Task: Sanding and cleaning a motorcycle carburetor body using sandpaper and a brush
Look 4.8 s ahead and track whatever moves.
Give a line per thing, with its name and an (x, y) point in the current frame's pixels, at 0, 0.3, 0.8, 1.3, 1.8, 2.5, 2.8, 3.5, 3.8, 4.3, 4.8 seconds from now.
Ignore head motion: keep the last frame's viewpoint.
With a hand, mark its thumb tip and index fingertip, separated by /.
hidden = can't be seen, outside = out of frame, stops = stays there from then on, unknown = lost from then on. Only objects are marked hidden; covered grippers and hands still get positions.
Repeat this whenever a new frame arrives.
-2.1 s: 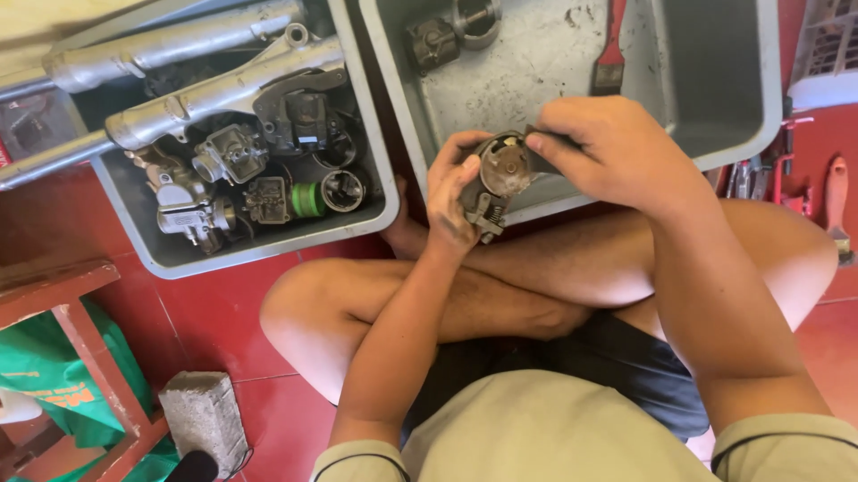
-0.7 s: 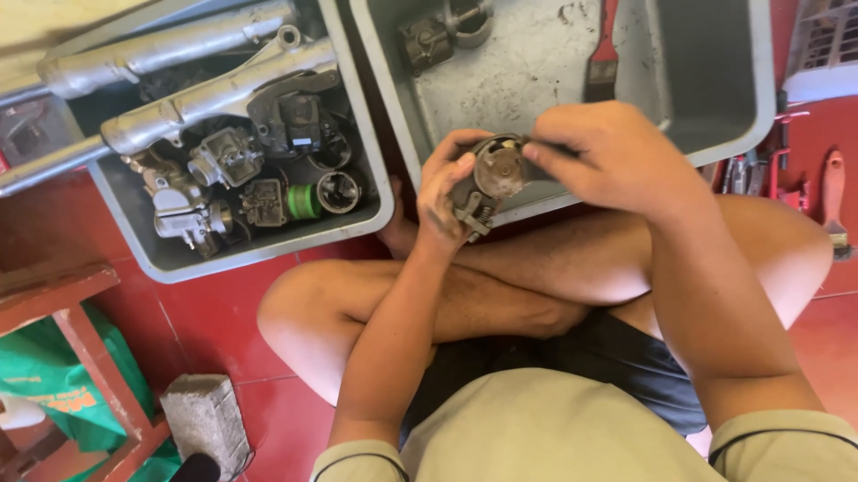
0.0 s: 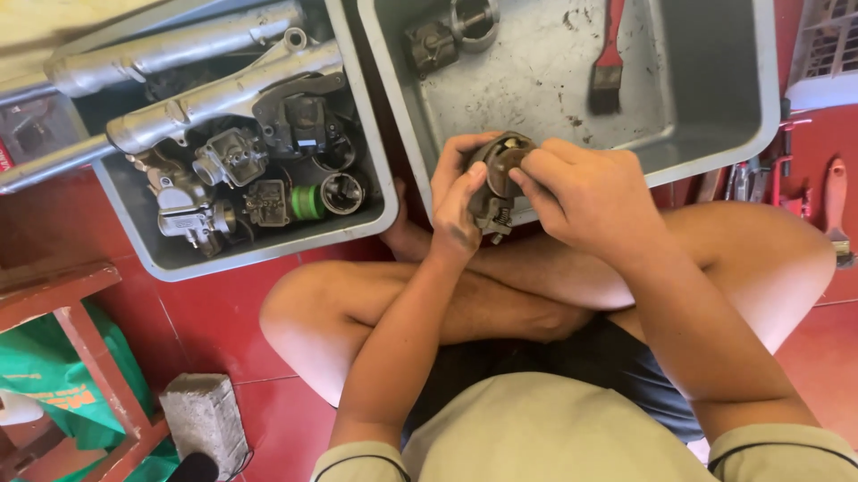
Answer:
piece of sandpaper: (524, 169) (522, 161) (525, 163) (516, 161) (510, 157) (517, 151) (513, 141) (519, 159) (527, 147) (528, 156) (538, 171)
right hand: (524, 165)/(543, 184) (532, 146)/(551, 171) (531, 159)/(547, 179) (523, 157)/(540, 173) (516, 159)/(537, 172) (522, 152)/(544, 173) (525, 139)/(548, 171) (523, 159)/(542, 176) (532, 144)/(555, 176) (529, 150)/(556, 184) (536, 154)/(556, 178)

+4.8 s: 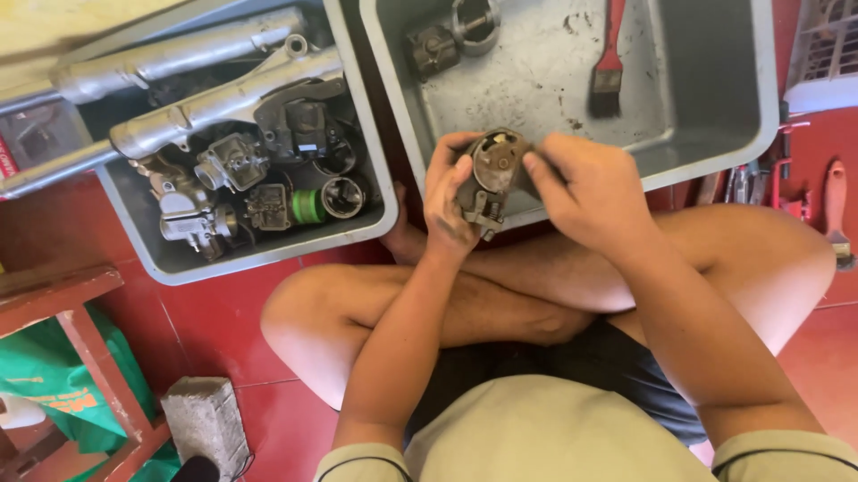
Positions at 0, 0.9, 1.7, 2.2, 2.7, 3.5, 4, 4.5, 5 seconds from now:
metal carburetor body: (491, 179) (487, 176) (490, 176) (479, 157) (476, 165) (478, 182) (491, 190) (488, 188) (482, 183)
piece of sandpaper: (534, 171) (513, 173) (506, 155) (541, 165) (511, 176) (498, 190) (506, 166) (513, 164) (501, 175)
left hand: (467, 161)/(484, 136) (459, 164)/(468, 140) (477, 164)/(483, 136) (453, 163)/(450, 136) (449, 137)/(461, 129) (439, 146)/(468, 158) (454, 151)/(482, 166) (445, 157)/(475, 168) (445, 157)/(475, 163)
right hand: (531, 155)/(551, 179) (510, 158)/(527, 175) (503, 153)/(531, 174) (538, 140)/(534, 158) (503, 160)/(519, 178) (489, 178)/(508, 181) (498, 163)/(514, 161) (505, 157)/(516, 164) (490, 166)/(509, 181)

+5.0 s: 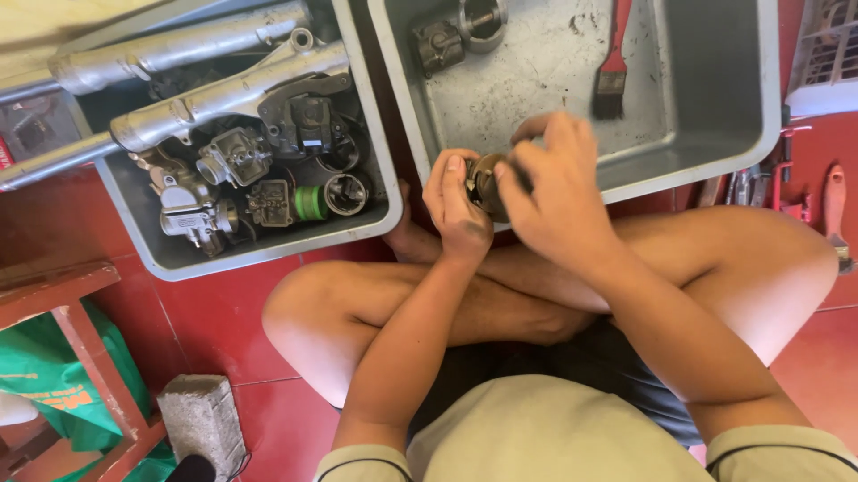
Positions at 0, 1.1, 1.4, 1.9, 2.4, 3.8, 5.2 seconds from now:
metal carburetor body: (488, 186) (492, 186) (475, 179) (477, 145) (491, 155) (501, 157) (499, 157)
piece of sandpaper: (509, 178) (541, 153) (553, 197) (520, 194) (542, 146) (533, 169) (533, 169)
red-handled paintbrush with dark bristles: (614, 59) (614, 59) (614, 59) (614, 59) (614, 59) (593, 128) (606, 129)
left hand: (452, 159)/(482, 166) (447, 153)/(477, 165) (427, 139)/(483, 133) (452, 136)/(455, 95) (489, 149)/(476, 117) (520, 175)/(492, 121) (516, 178)/(493, 120)
right hand: (498, 169)/(516, 185) (525, 146)/(541, 158) (537, 167)/(535, 186) (513, 166)/(513, 181) (539, 121)/(548, 126) (549, 114)/(552, 111) (542, 132)/(557, 109)

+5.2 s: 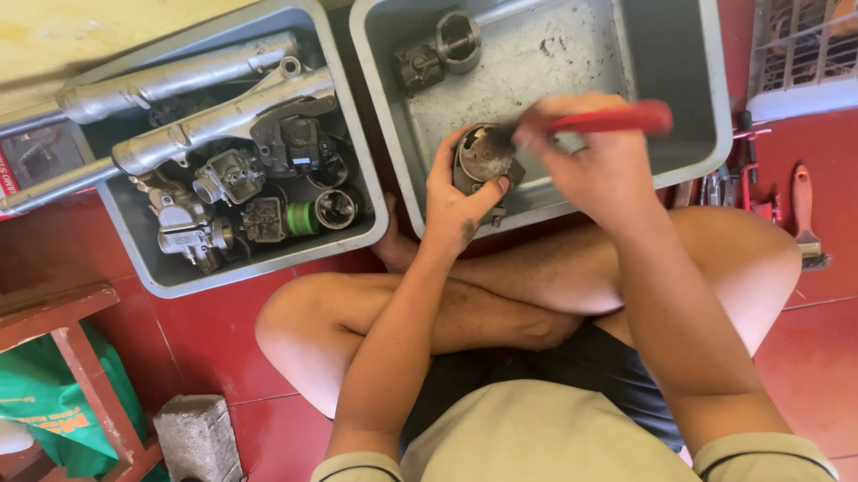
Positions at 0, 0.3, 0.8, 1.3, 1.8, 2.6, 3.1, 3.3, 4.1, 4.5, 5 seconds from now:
metal carburetor body: (484, 165) (482, 164) (480, 163) (484, 162) (462, 156) (465, 164) (469, 167) (468, 167) (483, 203) (484, 208) (492, 209)
piece of sandpaper: (516, 173) (516, 173) (516, 173) (516, 173) (516, 173) (500, 157) (517, 161) (546, 156) (525, 220) (526, 222) (554, 213)
red-handled paintbrush with dark bristles: (570, 125) (575, 129) (553, 138) (566, 126) (593, 76) (580, 129) stops
gray plastic tub with dirt specks: (540, 88) (540, 88) (540, 88) (540, 88) (540, 88) (548, 83) (550, 117) (542, 118) stops
left hand: (501, 184)/(476, 130) (496, 186)/(475, 130) (498, 183)/(473, 126) (503, 182)/(476, 128) (481, 174)/(450, 122) (493, 178)/(448, 124) (496, 186)/(452, 130) (496, 186)/(455, 131) (498, 203)/(480, 161) (462, 170)/(484, 164) (477, 189)/(489, 165)
right hand: (522, 138)/(534, 116) (540, 129)/(542, 112) (519, 134)/(526, 123) (520, 143)/(524, 127) (573, 108)/(599, 105) (500, 165)/(506, 158) (501, 172)/(518, 145) (539, 144)/(534, 124) (518, 186)/(527, 172) (515, 192)/(517, 173) (533, 196)/(545, 166)

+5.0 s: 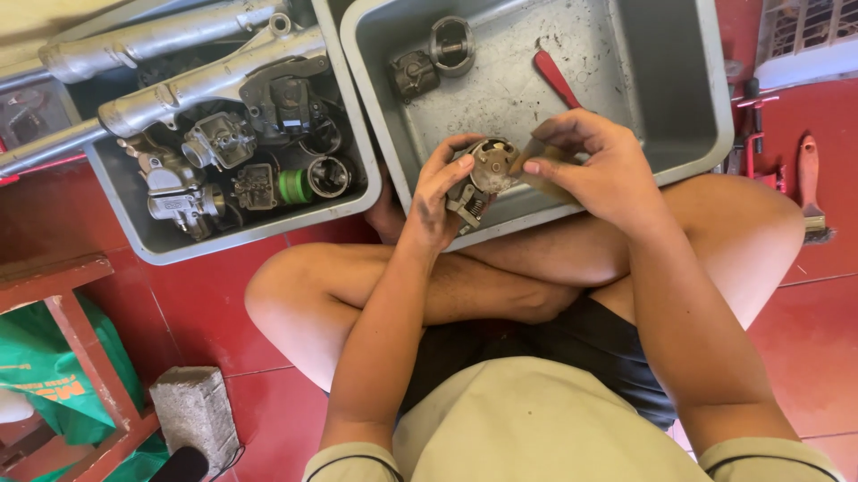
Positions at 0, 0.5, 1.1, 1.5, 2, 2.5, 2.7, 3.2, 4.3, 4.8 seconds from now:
metal carburetor body: (484, 179) (474, 197) (472, 203) (476, 203) (482, 203) (482, 206) (481, 207) (479, 205) (479, 231) (489, 246)
piece of sandpaper: (546, 170) (514, 171) (508, 191) (511, 206) (515, 216) (512, 209) (511, 197) (518, 203) (540, 206) (543, 212)
left hand: (469, 157)/(481, 135) (465, 184)/(463, 151) (462, 176)/(483, 164) (470, 174)/(491, 164) (477, 175)/(494, 163) (476, 178)/(494, 165) (477, 179)/(493, 166) (475, 177)/(489, 163) (461, 209)/(504, 178) (482, 229)/(519, 197)
right hand: (525, 167)/(538, 136) (492, 184)/(501, 176) (503, 206)/(504, 194) (517, 217)/(507, 211) (497, 221)/(500, 220) (509, 213)/(508, 205) (508, 199)/(510, 201) (512, 215)/(527, 146) (538, 162)/(539, 154) (544, 161)/(544, 176)

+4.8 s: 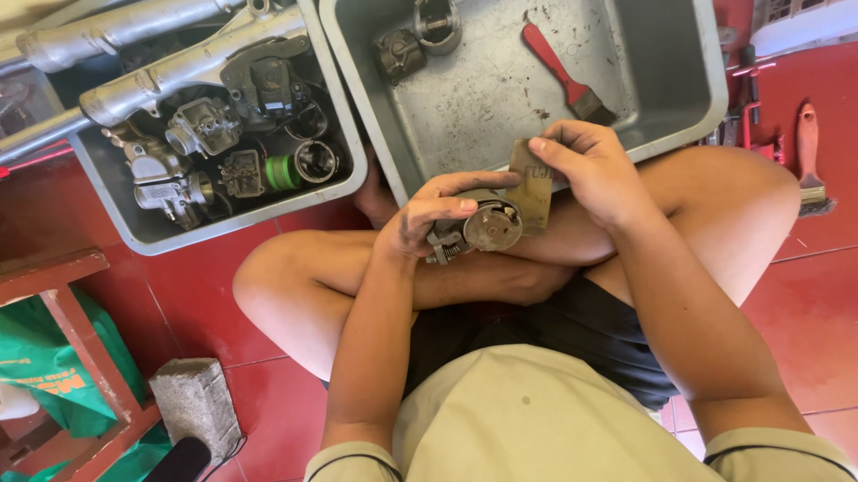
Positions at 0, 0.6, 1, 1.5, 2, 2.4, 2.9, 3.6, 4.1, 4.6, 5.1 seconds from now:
metal carburetor body: (480, 228) (474, 218) (475, 217) (477, 217) (481, 219) (485, 214) (484, 213) (466, 185) (467, 192) stops
piece of sandpaper: (531, 186) (518, 211) (518, 200) (521, 198) (528, 201) (546, 190) (534, 182) (492, 171) (508, 178) (509, 175) (518, 169)
left hand: (472, 209)/(510, 177) (466, 202)/(500, 166) (469, 201)/(491, 155) (467, 199)/(489, 154) (479, 208)/(501, 168) (483, 209)/(502, 168) (480, 206)/(500, 167) (451, 183)/(454, 150) (459, 168)/(475, 149) stops
right hand: (534, 139)/(535, 155) (519, 175)/(513, 165) (513, 168)/(511, 153) (513, 166)/(512, 152) (517, 166)/(514, 156) (535, 143)/(532, 141) (517, 148)/(515, 135) (483, 165)/(490, 166) (489, 201)/(490, 183) (496, 205)/(495, 185) (497, 190)/(500, 164)

